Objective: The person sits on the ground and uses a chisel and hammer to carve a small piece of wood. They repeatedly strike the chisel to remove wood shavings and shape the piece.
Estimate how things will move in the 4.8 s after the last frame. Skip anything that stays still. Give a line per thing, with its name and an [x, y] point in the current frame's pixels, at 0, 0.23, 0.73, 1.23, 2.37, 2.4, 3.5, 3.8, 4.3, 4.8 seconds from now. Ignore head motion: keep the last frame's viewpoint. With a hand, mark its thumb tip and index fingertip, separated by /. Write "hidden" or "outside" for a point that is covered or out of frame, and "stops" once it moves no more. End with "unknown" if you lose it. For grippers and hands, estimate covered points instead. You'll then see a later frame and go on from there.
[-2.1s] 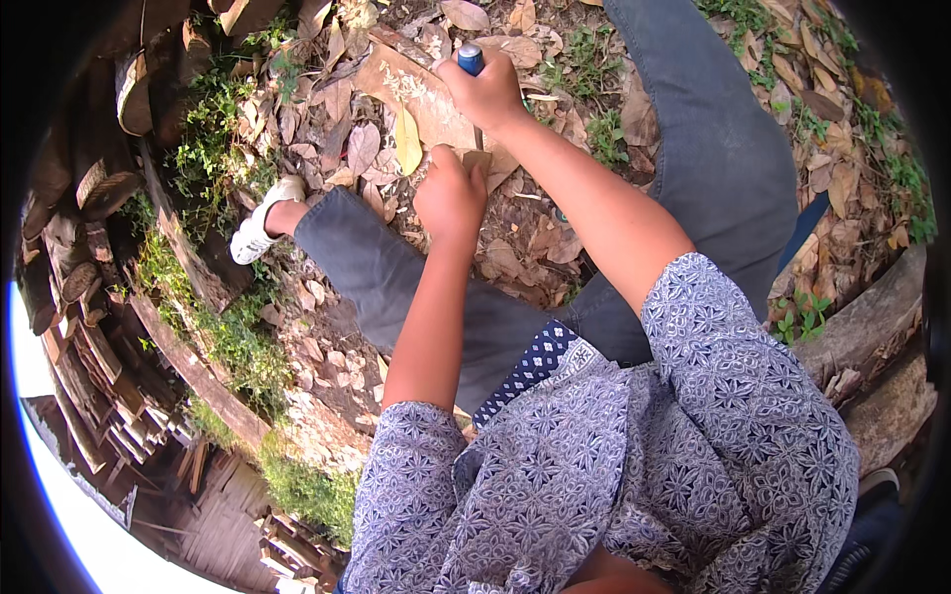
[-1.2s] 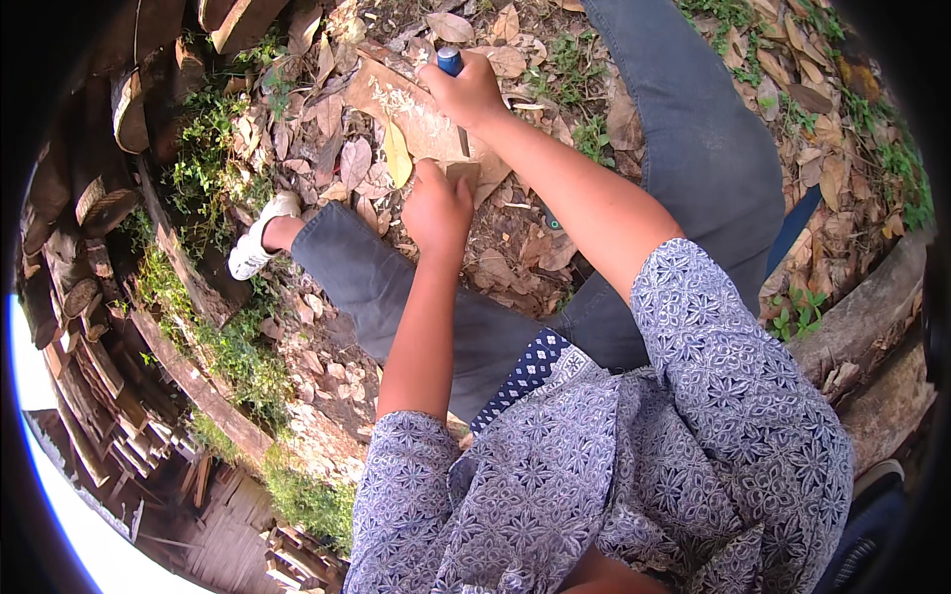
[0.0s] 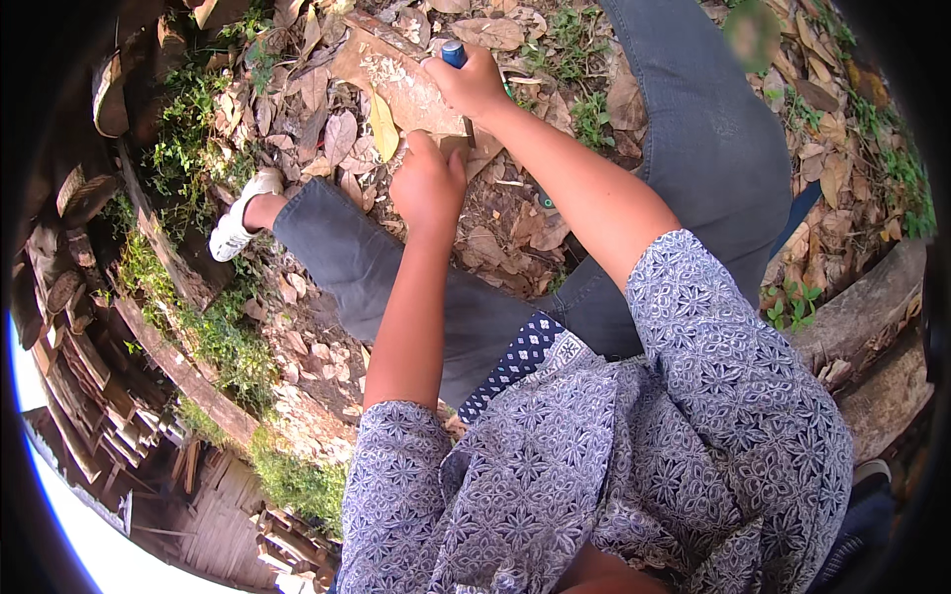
blue-handled chisel: [461, 86] [439, 61] [457, 67] [459, 73] [477, 63] [472, 61] [453, 76] [439, 61] [450, 84] [464, 82]
right hand: [415, 64]/[435, 75] [399, 26]/[423, 44] [421, 41]/[435, 58] [422, 33]/[432, 49] [446, 26]/[456, 41] [441, 29]/[452, 45] [418, 54]/[432, 69] [402, 44]/[418, 60] [413, 57]/[429, 72] [426, 54]/[441, 72]

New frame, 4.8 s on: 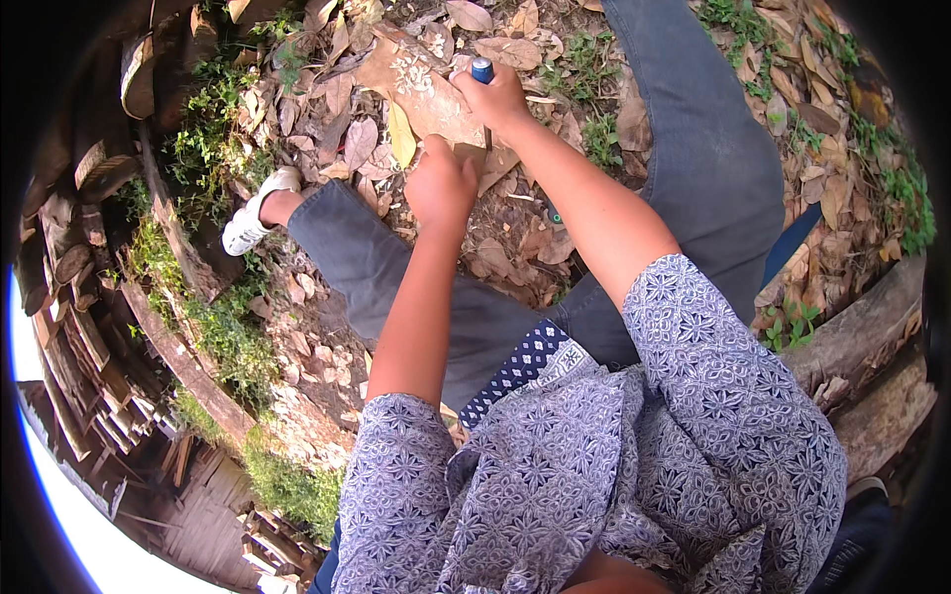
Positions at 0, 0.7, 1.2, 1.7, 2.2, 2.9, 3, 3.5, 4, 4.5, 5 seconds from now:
blue-handled chisel: [484, 101] [479, 85] [483, 85] [484, 103] [486, 98] [483, 103] [494, 99] [670, 55] [734, 38] outside outside
small rectangular wooden frame: [467, 157] [465, 161] [468, 158] [467, 161] [468, 160] [469, 159] [471, 156] [456, 74] outside [118, 171] [143, 115]
left hand: [471, 163]/[441, 157] [469, 163]/[436, 157] [470, 165]/[441, 157] [470, 165]/[440, 157] [471, 163]/[442, 156] [475, 162]/[448, 154] [477, 162]/[449, 153] [428, 122]/[415, 93] [259, 21]/outside [211, 204]/[182, 198] [186, 131]/[126, 154]
right hand: [451, 72]/[464, 90] [445, 60]/[461, 75] [448, 68]/[461, 84] [449, 72]/[460, 90] [450, 70]/[460, 83] [447, 78]/[461, 92] [461, 71]/[472, 82] outside/[640, 4] outside outside unknown

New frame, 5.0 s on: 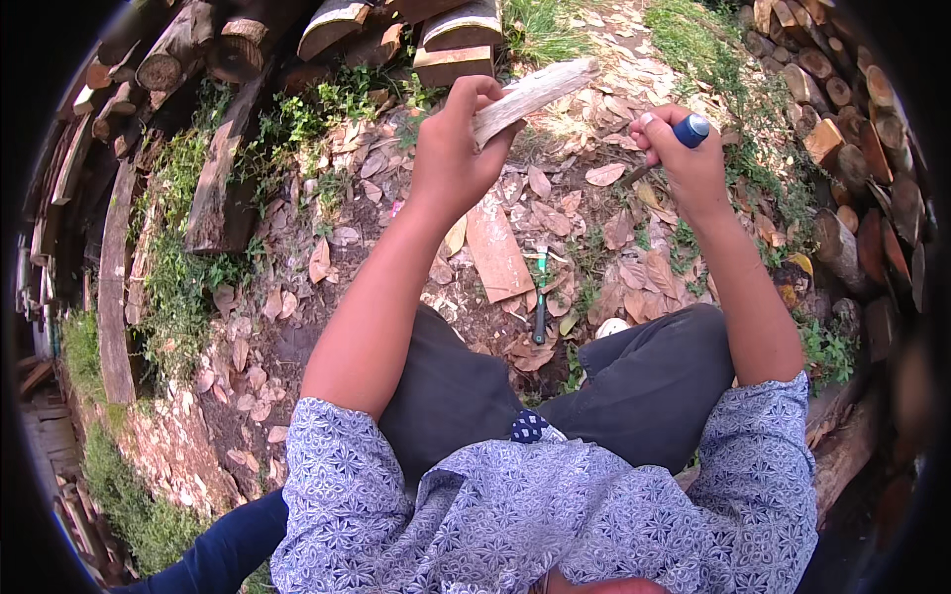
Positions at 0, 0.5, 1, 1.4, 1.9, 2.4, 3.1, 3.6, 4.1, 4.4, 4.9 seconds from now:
blue-handled chisel: [666, 150] [673, 164] [655, 148] [648, 152] [651, 163] [643, 173] [654, 187] [622, 180] [636, 154] [646, 139] [653, 141]
small rectangular wooden frame: [528, 98] [589, 126] [578, 128] [576, 142] [561, 139] [565, 137] [589, 150] [556, 211] [498, 163] [491, 148] [499, 147]
left hand: [520, 125]/[501, 93] [559, 152]/[570, 124] [545, 163]/[573, 140] [548, 167]/[553, 137] [543, 160]/[534, 130] [540, 165]/[544, 136] [563, 226]/[588, 162] [544, 194]/[540, 173] [483, 136]/[474, 129] [467, 112]/[460, 111] [476, 112]/[469, 107]
right hand: [643, 123]/[635, 129] [641, 141]/[637, 141] [626, 135]/[623, 139] [627, 138]/[626, 141] [616, 148]/[615, 154] [610, 150]/[604, 145] [629, 138]/[625, 152] [591, 169]/[580, 166] [695, 113]/[642, 131] [717, 115]/[664, 127] [727, 119]/[677, 131]

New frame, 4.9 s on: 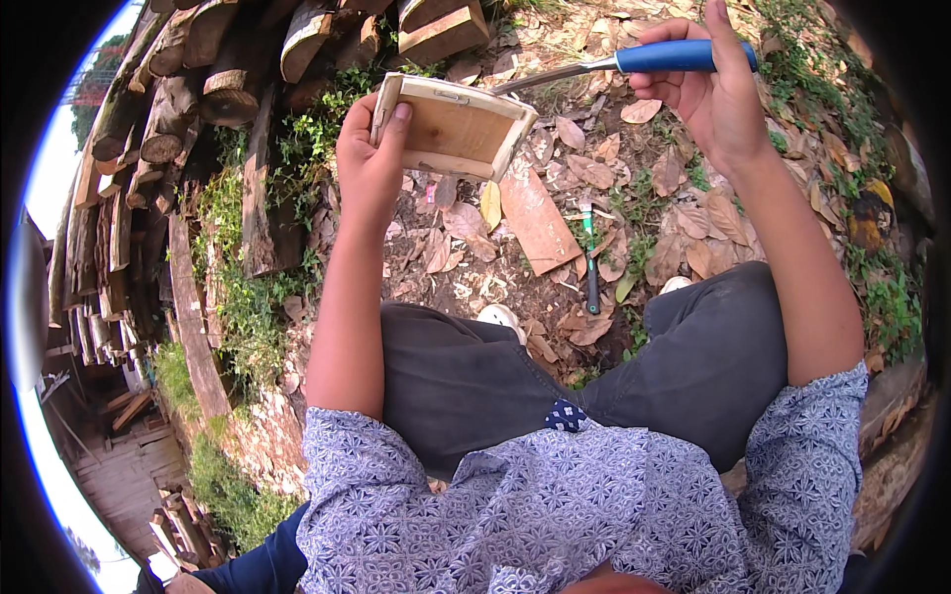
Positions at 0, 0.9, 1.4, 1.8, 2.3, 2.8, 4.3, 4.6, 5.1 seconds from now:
blue-handled chisel: [624, 61] [584, 98] [552, 110] [570, 93] [620, 86] [611, 154] [616, 164] [623, 164] [625, 185]
small rectangular wooden frame: [452, 129] [469, 173] [466, 173] [477, 204] [514, 212] [518, 224] [517, 192] [533, 209] [548, 214]
left hand: [405, 105]/[405, 100] [456, 164]/[461, 140] [431, 163]/[440, 139] [460, 158]/[453, 136] [506, 162]/[505, 137] [506, 175]/[519, 140] [527, 168]/[511, 143] [543, 193]/[515, 184] [552, 211]/[542, 200]
right hand: [713, 2]/[651, 38] [597, 90]/[584, 68] [566, 51]/[565, 68] [613, 13]/[602, 22] [681, 8]/[650, 6] [614, 51]/[604, 64] [600, 143]/[594, 137] [605, 131]/[610, 128] [628, 163]/[623, 161]

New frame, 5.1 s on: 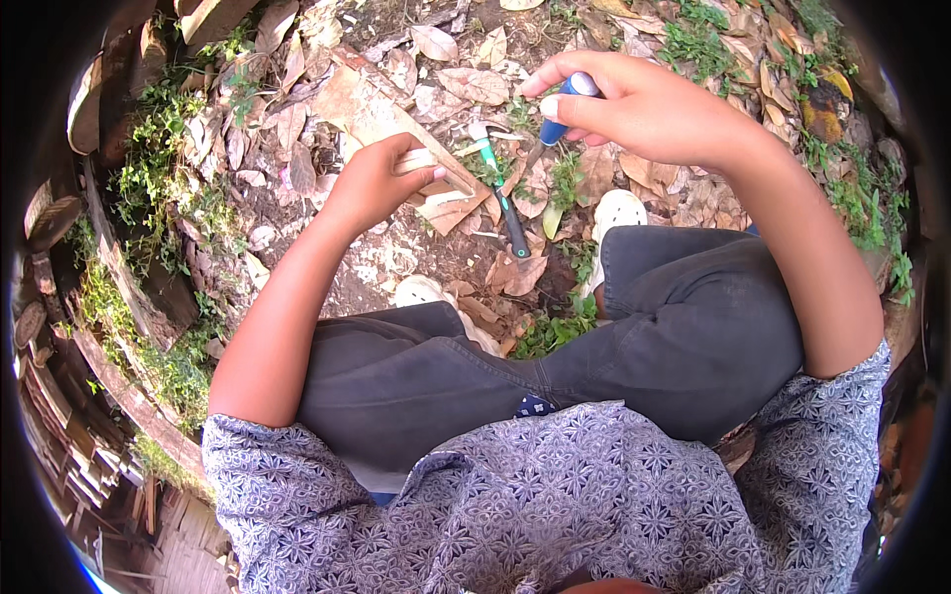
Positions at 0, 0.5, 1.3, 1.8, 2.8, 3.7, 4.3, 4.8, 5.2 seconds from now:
blue-handled chisel: [548, 134] [581, 138] [592, 223] [501, 169] [461, 127] [461, 141] [474, 126] stops
small rectangular wooden frame: [437, 174] [440, 188] [445, 189] [441, 208] [439, 199] stops
left hand: [442, 171]/[423, 154] [436, 192]/[428, 171] [423, 199]/[422, 170] [435, 210]/[417, 193] stops
right hand: [552, 104]/[537, 92] [634, 164]/[586, 121] [603, 218]/[579, 179] [496, 148]/[497, 145] [428, 84]/[430, 90] [429, 113]/[443, 131] [464, 64]/[458, 79] [432, 83]/[434, 97] [447, 70]/[441, 81]

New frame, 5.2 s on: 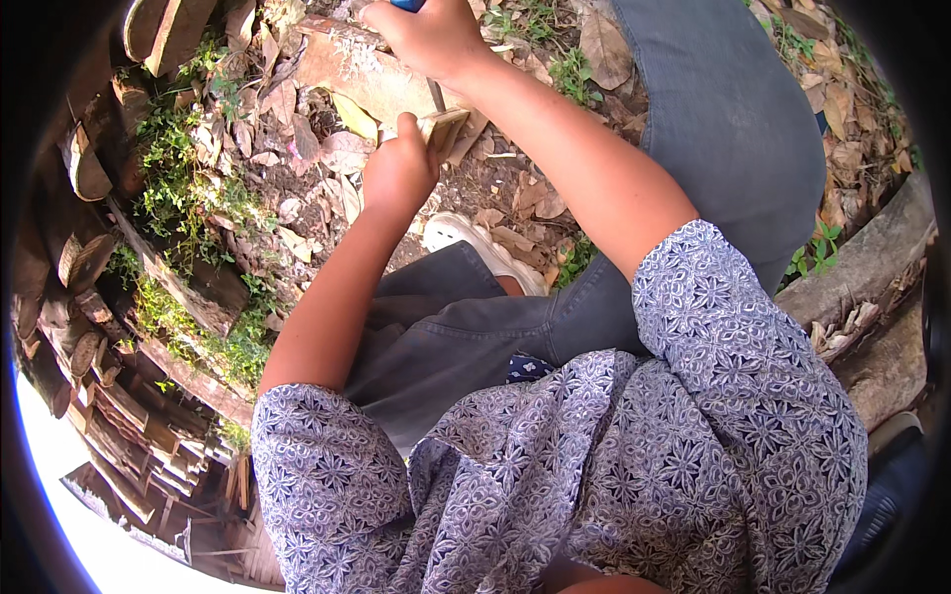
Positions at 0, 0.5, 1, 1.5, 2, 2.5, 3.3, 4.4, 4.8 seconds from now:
blue-handled chisel: [422, 48] [435, 50] [433, 41] [438, 71] [446, 57] [437, 36] [445, 42] [446, 67] [445, 68]
right hand: [374, 4]/[376, 17] [383, 7]/[392, 29] outside/[382, 9] [393, 41]/[413, 59] [399, 27]/[418, 46] [390, 10]/[414, 30] [400, 11]/[415, 29] [396, 47]/[417, 60] [398, 50]/[418, 62]

